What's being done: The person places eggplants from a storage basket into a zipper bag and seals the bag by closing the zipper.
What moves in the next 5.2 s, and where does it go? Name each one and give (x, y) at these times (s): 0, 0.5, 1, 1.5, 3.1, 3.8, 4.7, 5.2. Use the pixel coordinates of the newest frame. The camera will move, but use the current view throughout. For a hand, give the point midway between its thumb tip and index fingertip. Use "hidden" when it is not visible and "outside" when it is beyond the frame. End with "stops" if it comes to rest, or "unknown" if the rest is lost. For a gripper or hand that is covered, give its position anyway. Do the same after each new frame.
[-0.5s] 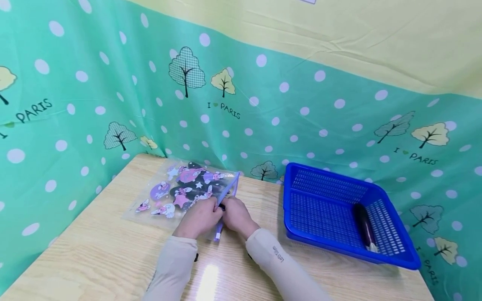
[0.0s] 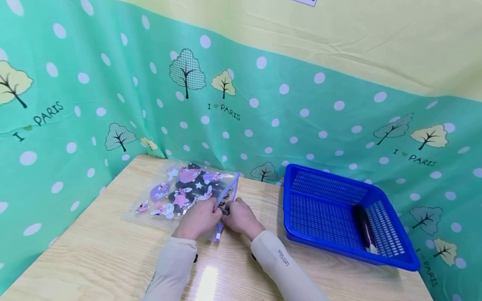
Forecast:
dark purple eggplant: (364, 227) (364, 227) (364, 227) (364, 227) (335, 209) (314, 195) (308, 191) (310, 186)
right hand: (219, 216) (221, 217) (243, 200) (303, 194) (346, 223) (327, 202) (307, 188) (312, 184)

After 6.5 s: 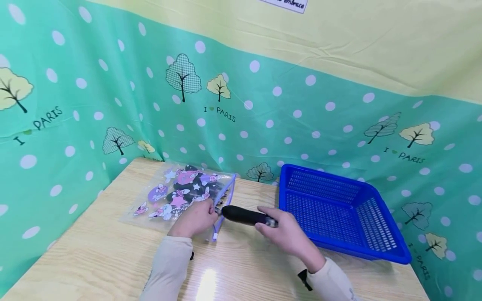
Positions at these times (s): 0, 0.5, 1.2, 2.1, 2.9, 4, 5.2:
dark purple eggplant: (247, 217) (228, 218) (207, 209) (184, 213) (175, 217) (175, 217) hidden
left hand: (210, 217) (212, 217) (213, 216) (214, 216) (216, 220) (213, 226) (204, 206)
right hand: (254, 218) (231, 220) (214, 213) (216, 221) (222, 218) (217, 226) (203, 201)

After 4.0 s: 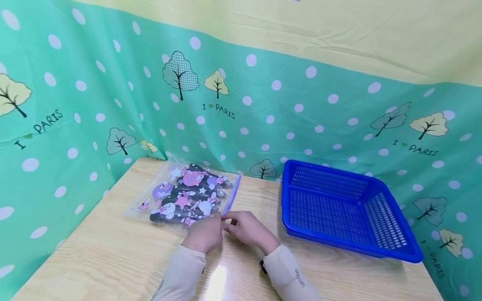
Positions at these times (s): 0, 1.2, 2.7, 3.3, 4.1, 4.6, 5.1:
left hand: (214, 224) (203, 205) (197, 194) (199, 189) (189, 184) (181, 182) (177, 181)
right hand: (218, 225) (202, 200) (207, 190) (202, 191) (206, 184) (213, 180) (221, 177)

